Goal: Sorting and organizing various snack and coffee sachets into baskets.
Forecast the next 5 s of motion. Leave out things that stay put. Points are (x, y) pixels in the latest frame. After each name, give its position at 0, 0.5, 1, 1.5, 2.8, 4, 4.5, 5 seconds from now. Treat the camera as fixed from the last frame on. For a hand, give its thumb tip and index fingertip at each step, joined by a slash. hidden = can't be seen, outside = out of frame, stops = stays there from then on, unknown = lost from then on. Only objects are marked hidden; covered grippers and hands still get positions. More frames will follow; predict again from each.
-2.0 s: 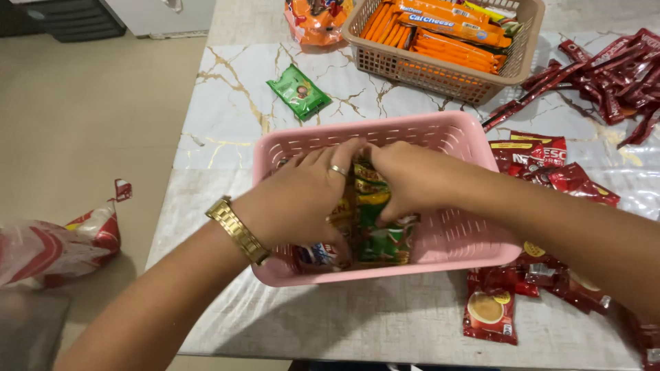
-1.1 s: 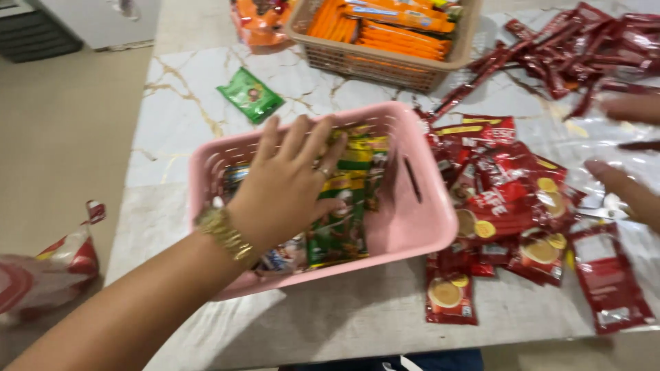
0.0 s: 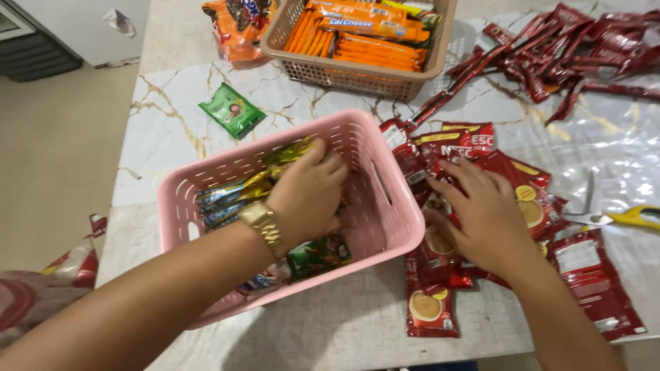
pink plastic basket: (291, 211) (281, 216) (283, 214) (292, 206) (256, 206) stops
bunch of green Milo sachets: (309, 211) (294, 205) (287, 226) (292, 190) (289, 181) stops
red Nescafe sachet: hidden hidden hidden hidden (482, 253) (457, 244) (438, 223) hidden
red Nescafe sachet: (596, 283) (596, 283) (596, 283) (596, 283) (596, 283) (568, 255) (441, 215) (437, 202)
red Nescafe sachet: hidden hidden hidden hidden (542, 212) (542, 212) (542, 212) (476, 232)
left hand: (333, 227)/(322, 187) (306, 246)/(319, 199) (324, 247)/(316, 210) (321, 247)/(323, 227) (319, 250)/(311, 232) (457, 263)/(460, 242) (441, 247)/(438, 228) (437, 242)/(441, 226)
right hand: (432, 216)/(432, 179) (428, 213)/(425, 178) (427, 218)/(421, 183) (429, 216)/(417, 182) (586, 236)/(585, 208) (573, 291)/(602, 246) (550, 217)/(593, 181) (494, 220)/(512, 201)

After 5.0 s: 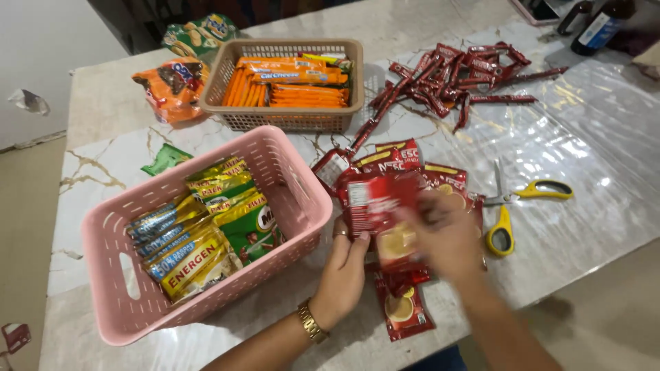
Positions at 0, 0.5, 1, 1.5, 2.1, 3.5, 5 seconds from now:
bunch of green Milo sachets: (239, 211) (239, 211) (239, 211) (239, 211) (239, 211) (239, 211) (217, 211)
red Nescafe sachet: (394, 222) (355, 215) (348, 209) hidden hidden hidden hidden
red Nescafe twin pack sachet: hidden (411, 203) (393, 217) (380, 226) (383, 229) (166, 276) (193, 273)
left hand: (367, 237)/(369, 225) (374, 237)/(361, 226) (362, 231)/(365, 228) (394, 257)/(374, 220) (389, 267)/(353, 203) (159, 276)/(132, 206) (170, 299)/(179, 266)
right hand: (409, 212)/(419, 195) (412, 216)/(425, 184) (400, 218)/(406, 185) (404, 216)/(405, 201) (371, 253)/(371, 235) (162, 273)/(153, 260) (249, 263)/(170, 224)

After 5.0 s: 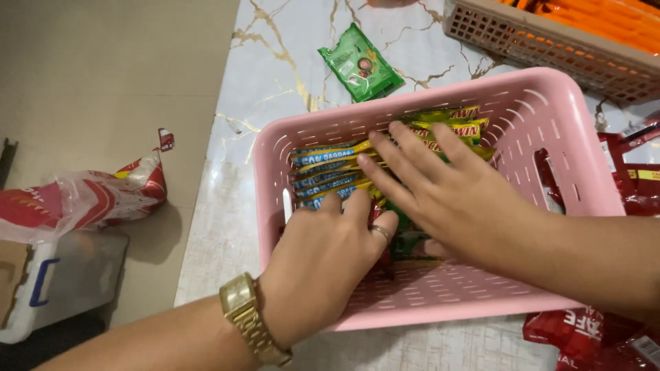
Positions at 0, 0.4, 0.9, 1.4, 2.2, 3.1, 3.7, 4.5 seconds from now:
bunch of green Milo sachets: (438, 170) (442, 176) (432, 215) (432, 215) (432, 215) (424, 191) (415, 173) (415, 173)
red Nescafe twin pack sachet: (379, 242) (376, 255) (369, 260) (323, 232) (351, 259) (341, 224) (319, 226) (316, 250)
red Nescafe sachet: outside outside outside outside outside outside outside (648, 283)
left hand: (342, 260)/(365, 225) (364, 247)/(382, 220) (364, 239)/(379, 219) (353, 241)/(373, 222) (359, 259)/(399, 203) (355, 261)/(344, 253) (350, 228)/(385, 203) (269, 265)/(269, 220)
right hand: (432, 245)/(368, 158) (422, 233)/(357, 151) (375, 172)/(362, 154) (379, 173)/(349, 145) (472, 197)/(481, 101) (450, 210)/(482, 125) outside outside

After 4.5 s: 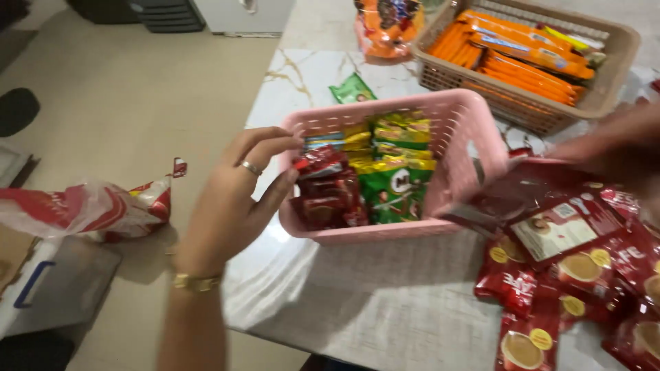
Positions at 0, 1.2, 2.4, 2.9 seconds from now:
pink plastic basket: (390, 167) (376, 172) (377, 173) (374, 179)
red Nescafe sachet: (510, 194) (314, 212) (312, 229) (312, 229)
left hand: (295, 176)/(298, 147) (287, 196)/(262, 153) (283, 197)/(263, 151) (272, 198)/(261, 148)
right hand: (571, 190)/(527, 141) (328, 222)/(342, 218) (401, 235)/(395, 199) (618, 230)/(623, 202)

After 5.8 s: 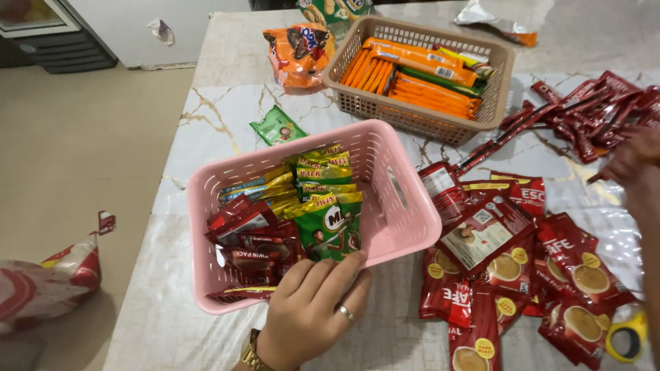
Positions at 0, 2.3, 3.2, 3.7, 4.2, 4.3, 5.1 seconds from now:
pink plastic basket: (312, 214) (317, 215) (311, 202) (310, 203) (323, 207) (326, 216) (335, 232)
red Nescafe sachet: hidden hidden hidden hidden (621, 319) (621, 319) (580, 303)
left hand: (357, 286)/(361, 272) (358, 279)/(365, 274) (357, 271)/(362, 269) (356, 276)/(363, 274) (358, 283)/(365, 277) (359, 285)/(365, 278) outside/(507, 331)

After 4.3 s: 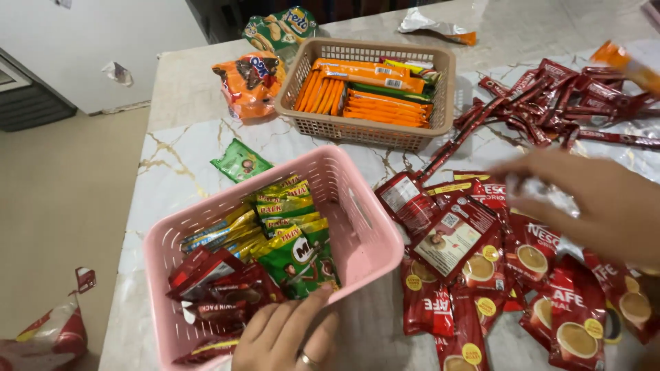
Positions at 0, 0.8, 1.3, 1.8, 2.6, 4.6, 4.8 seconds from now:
pink plastic basket: (271, 258) (272, 278) stops
red Nescafe sachet: (577, 314) (537, 295) (436, 316) (449, 316) (471, 349) stops
red Nescafe sachet: (624, 294) (624, 294) (624, 294) (627, 284) (631, 272) (516, 266) (516, 266)
yellow-handled scissors: (648, 326) (648, 326) (648, 326) (648, 326) (648, 326) outside outside
orange Cal Cheese wafer bar: hidden hidden hidden hidden (446, 337) (408, 362) (414, 357)
left hand: (322, 319)/(325, 311) outside/(472, 340) (436, 339)/(419, 302) (429, 341)/(437, 311) (442, 327)/(429, 289) (433, 330)/(435, 308) (433, 323)/(436, 313)
right hand: (509, 200)/(495, 168) (533, 341)/(552, 307) (622, 275)/(647, 256) unknown

